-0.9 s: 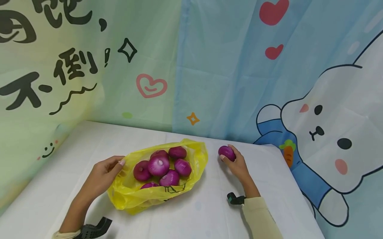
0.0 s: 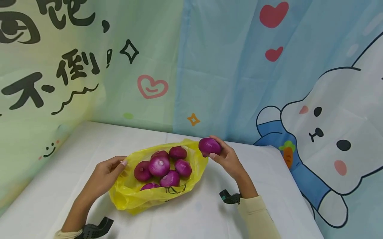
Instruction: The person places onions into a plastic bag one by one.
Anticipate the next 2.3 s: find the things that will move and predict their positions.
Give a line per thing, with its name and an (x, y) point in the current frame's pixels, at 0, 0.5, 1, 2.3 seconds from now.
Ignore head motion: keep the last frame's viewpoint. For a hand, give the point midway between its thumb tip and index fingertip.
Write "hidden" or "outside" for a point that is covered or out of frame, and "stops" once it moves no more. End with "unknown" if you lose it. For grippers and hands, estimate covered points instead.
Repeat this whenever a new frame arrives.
purple onion: (209, 147) (189, 158) (177, 156) (167, 149)
right hand: (214, 144) (192, 155) (179, 153) (173, 143)

